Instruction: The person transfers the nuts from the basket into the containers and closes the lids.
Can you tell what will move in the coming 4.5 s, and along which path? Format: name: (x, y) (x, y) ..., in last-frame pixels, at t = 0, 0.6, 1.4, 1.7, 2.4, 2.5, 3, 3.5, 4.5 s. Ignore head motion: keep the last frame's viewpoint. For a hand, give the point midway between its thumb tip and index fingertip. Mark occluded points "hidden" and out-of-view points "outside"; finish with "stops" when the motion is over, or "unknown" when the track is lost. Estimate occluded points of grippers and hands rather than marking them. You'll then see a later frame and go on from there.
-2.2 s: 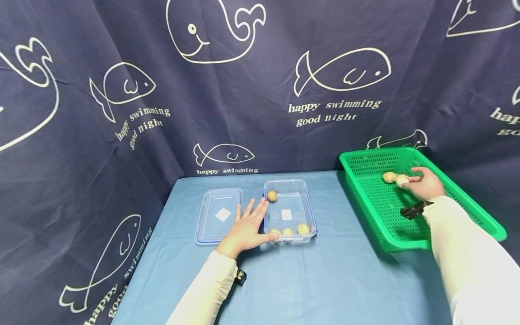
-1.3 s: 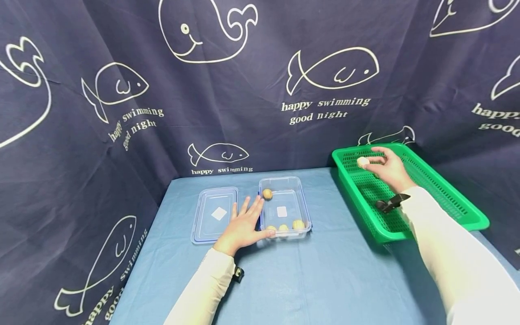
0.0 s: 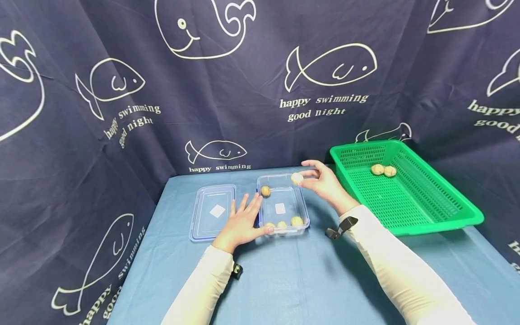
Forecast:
pale walnut: (297, 179) (291, 193) (274, 197) stops
right hand: (305, 174) (299, 189) (303, 189) (310, 175) (353, 143) (359, 143) (374, 147) (382, 156) (376, 167)

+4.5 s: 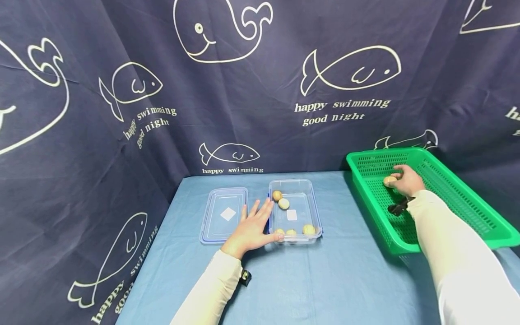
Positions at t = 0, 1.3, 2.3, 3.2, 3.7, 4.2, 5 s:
tan walnut: (390, 181) (356, 175) (301, 198) (303, 214) stops
right hand: (396, 175) (361, 166) (305, 191) (316, 186) (355, 158) (397, 153) (416, 169)

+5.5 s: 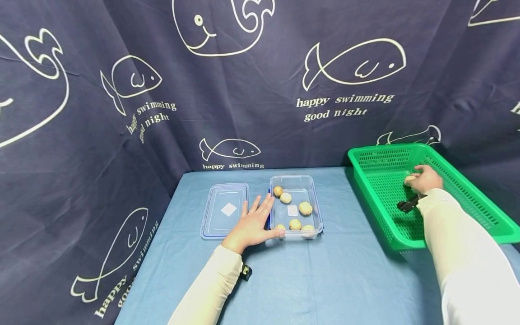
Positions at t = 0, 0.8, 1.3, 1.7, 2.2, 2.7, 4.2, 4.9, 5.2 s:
tan walnut: (410, 181) (397, 166) (379, 168) (365, 169) (345, 177) (329, 188) (289, 215) stops
right hand: (418, 174) (403, 156) (383, 157) (369, 158) (348, 165) (333, 178) (324, 197) (316, 205) (315, 203)

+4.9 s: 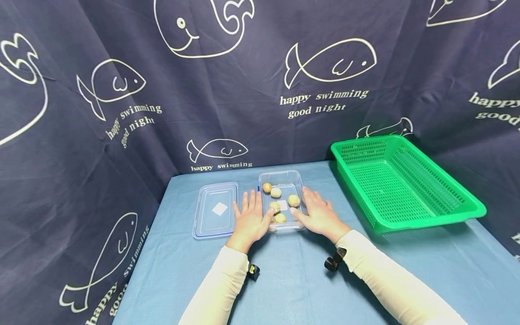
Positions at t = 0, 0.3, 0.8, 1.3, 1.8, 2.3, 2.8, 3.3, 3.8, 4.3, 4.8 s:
clear plastic container lid: (216, 210) (216, 210) (216, 210) (216, 210) (216, 210) (217, 209) (226, 200) (251, 195) (274, 192) (290, 188) (293, 186)
left hand: (270, 200) (270, 197) (236, 190) (185, 186) (193, 196) (193, 197) (196, 190) (216, 184) (238, 179) (255, 171) (259, 170)
right hand: (303, 198) (302, 195) (287, 185) (244, 183) (240, 207) (242, 203) (252, 192) (276, 186) (300, 184) (314, 175) (318, 172)

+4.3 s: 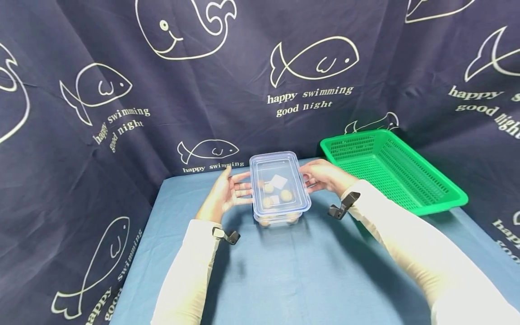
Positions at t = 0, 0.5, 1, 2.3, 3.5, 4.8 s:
clear plastic container lid: (279, 185) (282, 183) (281, 180) (276, 158) (274, 176) (274, 190)
left hand: (245, 170) (248, 169) (248, 166) (240, 160) (244, 179) (249, 197)
right hand: (303, 172) (306, 169) (307, 164) (305, 151) (302, 173) (301, 190)

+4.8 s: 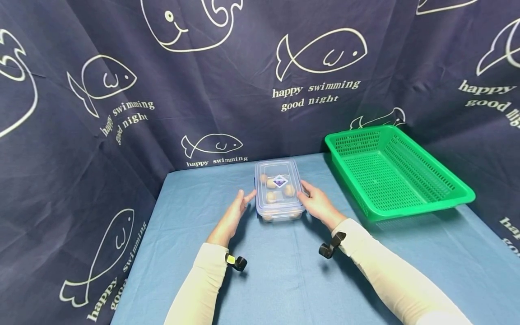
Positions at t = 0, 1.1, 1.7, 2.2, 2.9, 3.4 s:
left hand: (254, 192) (265, 202) (261, 196) (264, 200) (263, 195) (263, 193)

